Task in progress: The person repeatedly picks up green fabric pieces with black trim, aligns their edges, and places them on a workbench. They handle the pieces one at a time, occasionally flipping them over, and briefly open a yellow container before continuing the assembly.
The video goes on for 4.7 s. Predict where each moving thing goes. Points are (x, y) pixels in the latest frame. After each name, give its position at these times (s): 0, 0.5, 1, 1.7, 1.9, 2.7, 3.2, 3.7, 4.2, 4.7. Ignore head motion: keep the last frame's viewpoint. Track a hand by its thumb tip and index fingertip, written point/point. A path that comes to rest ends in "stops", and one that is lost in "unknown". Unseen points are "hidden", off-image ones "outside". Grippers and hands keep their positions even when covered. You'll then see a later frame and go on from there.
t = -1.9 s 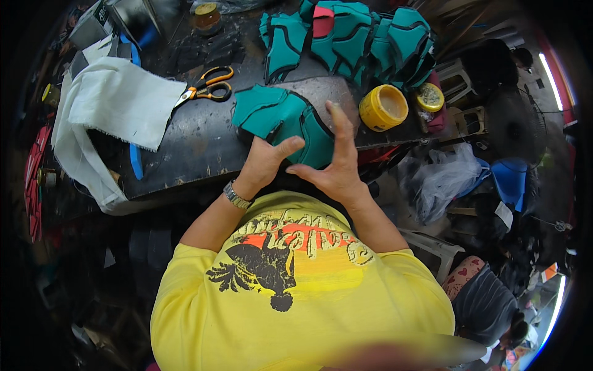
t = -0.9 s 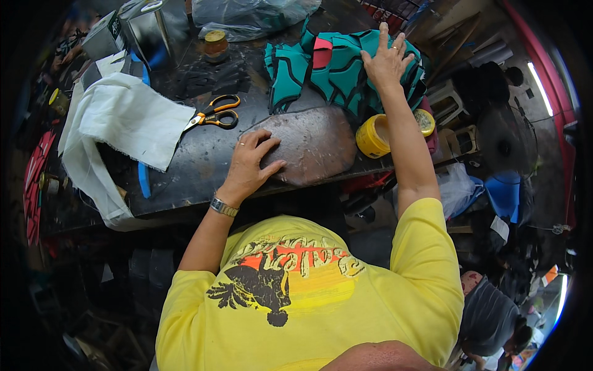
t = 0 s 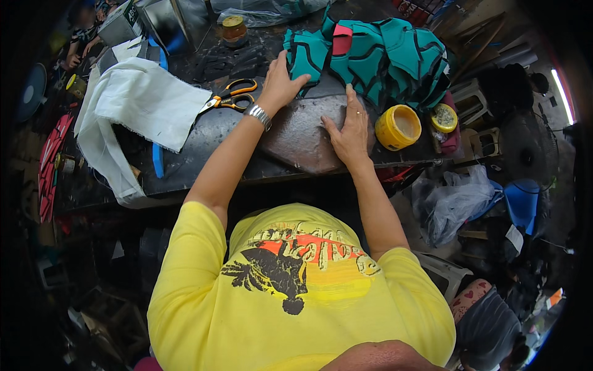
stack of green fabric pieces: (307, 56) (308, 53) (308, 50) (309, 52) (309, 52) (312, 49) (310, 36) (329, 81) (295, 116) (290, 117)
left hand: (309, 76)/(283, 50) (310, 71)/(280, 45) (312, 74)/(286, 46) (314, 76)/(286, 42) (314, 76)/(284, 42) (317, 70)/(298, 56) (318, 61)/(303, 50) (298, 111)/(306, 74) (274, 128)/(280, 91) (276, 136)/(276, 108)
right hand: (324, 118)/(350, 86) (324, 119)/(351, 87) (324, 120)/(351, 87) (325, 119)/(350, 86) (324, 119)/(350, 86) (323, 121)/(348, 87) (324, 119)/(353, 86) (348, 121)/(379, 101) (322, 131)/(340, 85) (316, 138)/(317, 85)

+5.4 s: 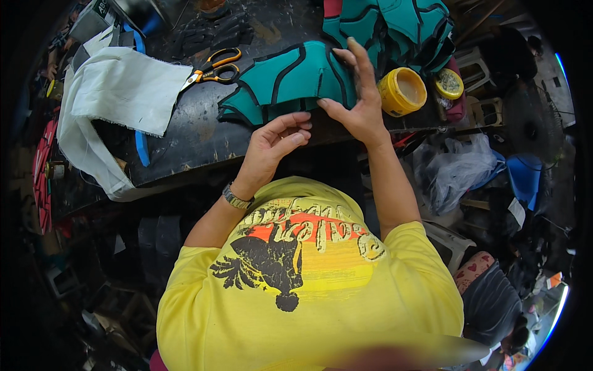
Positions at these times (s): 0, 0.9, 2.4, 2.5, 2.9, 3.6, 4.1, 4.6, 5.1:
green fabric piece with black trim: (298, 76) (308, 97) (313, 111) (314, 111) (315, 110) (319, 108) (318, 104) (317, 105) (315, 110)
left hand: (300, 136)/(305, 115) (304, 105)/(322, 94) (323, 114)/(336, 103) (323, 116)/(337, 105) (317, 117)/(332, 104) (310, 111)/(334, 105) (303, 105)/(327, 98) (303, 105)/(324, 97) (323, 121)/(333, 104)
right hand: (321, 103)/(350, 39) (411, 75)/(412, 75) (391, 168)/(380, 132) (425, 146)/(404, 118) (405, 84)/(408, 84) (408, 135)/(361, 112) (338, 147)/(345, 114) (331, 155)/(338, 107) (368, 124)/(387, 76)

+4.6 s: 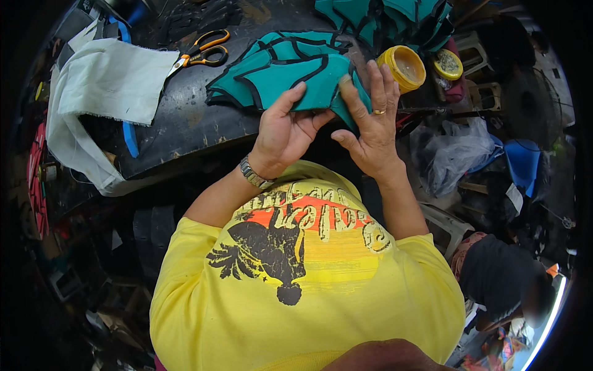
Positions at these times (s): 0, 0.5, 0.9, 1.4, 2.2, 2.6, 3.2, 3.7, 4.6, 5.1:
left hand: (295, 83)/(318, 75) (317, 100)/(328, 82) (327, 108)/(325, 85) (329, 112)/(326, 76) (326, 116)/(323, 69) (320, 105)/(321, 68) (307, 89)/(319, 71) (329, 123)/(331, 97) (324, 119)/(327, 93) (323, 118)/(325, 90)
right hand: (327, 135)/(334, 85) (366, 102)/(385, 53) (347, 99)/(364, 52) (357, 86)/(380, 51) (359, 109)/(358, 96) (342, 116)/(350, 94) (353, 122)/(368, 64) (357, 101)/(375, 60) (380, 95)/(388, 72) (351, 114)/(356, 93)

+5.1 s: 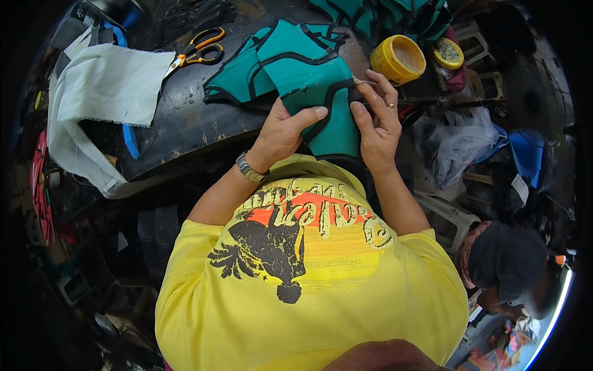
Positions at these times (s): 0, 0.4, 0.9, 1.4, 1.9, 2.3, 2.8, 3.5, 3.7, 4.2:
green fabric piece with black trim: (311, 83) (310, 80) (303, 76) (300, 70) (285, 50) outside (399, 2) hidden hidden hidden
left hand: (321, 111)/(323, 82) (331, 109)/(333, 82) (333, 100)/(337, 81) (332, 98)/(331, 70) (326, 95)/(326, 64) (309, 104)/(309, 56) (286, 110)/(289, 94) (274, 107)/(278, 100) stops
right hand: (350, 106)/(354, 84) (353, 102)/(356, 78) (363, 107)/(340, 77) (326, 131)/(368, 70) (327, 115)/(359, 29) outside outside (419, 149)/(448, 135) (389, 188)/(425, 167) (398, 203)/(429, 188)

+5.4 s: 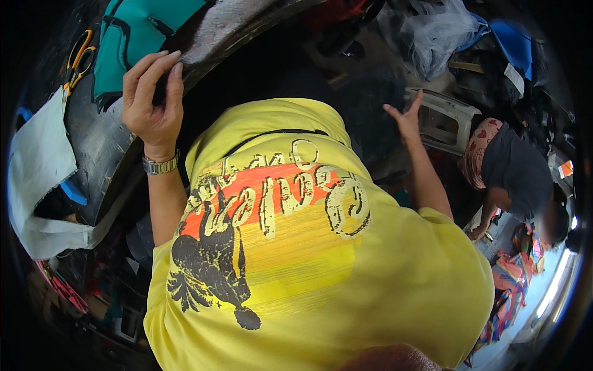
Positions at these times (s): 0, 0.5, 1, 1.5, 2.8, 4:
green fabric piece with black trim: hidden hidden hidden (132, 50) (138, 55) (147, 51)
left hand: (176, 64)/(174, 53) (191, 62)/(185, 53) (210, 74)/(199, 58) (163, 81)/(152, 39) (187, 49)/(158, 3) (185, 52)/(159, 10)
right hand: (389, 106)/(417, 88) (373, 98)/(387, 64) (212, 22)/outside (205, 48)/outside outside outside

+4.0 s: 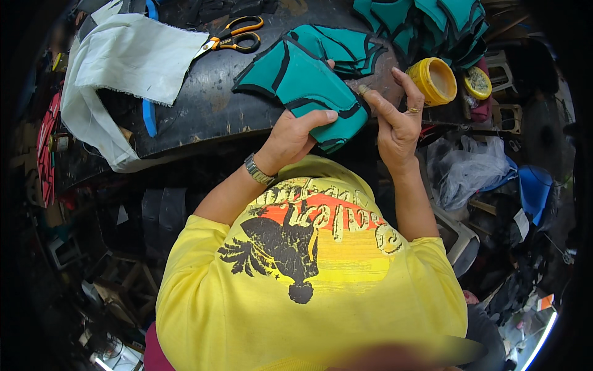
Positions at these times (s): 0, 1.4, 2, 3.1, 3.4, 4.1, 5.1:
left hand: (334, 113)/(327, 65) (311, 78)/(326, 66) (285, 61)/(321, 56) (333, 115)/(334, 82) (335, 121)/(332, 90) (328, 112)/(322, 69) (324, 107)/(315, 63)
right hand: (378, 106)/(365, 91) (370, 104)/(333, 90) (457, 75)/(445, 69) (355, 111)/(374, 62) (363, 95)/(377, 59) (393, 90)/(403, 68) (363, 111)/(336, 89)

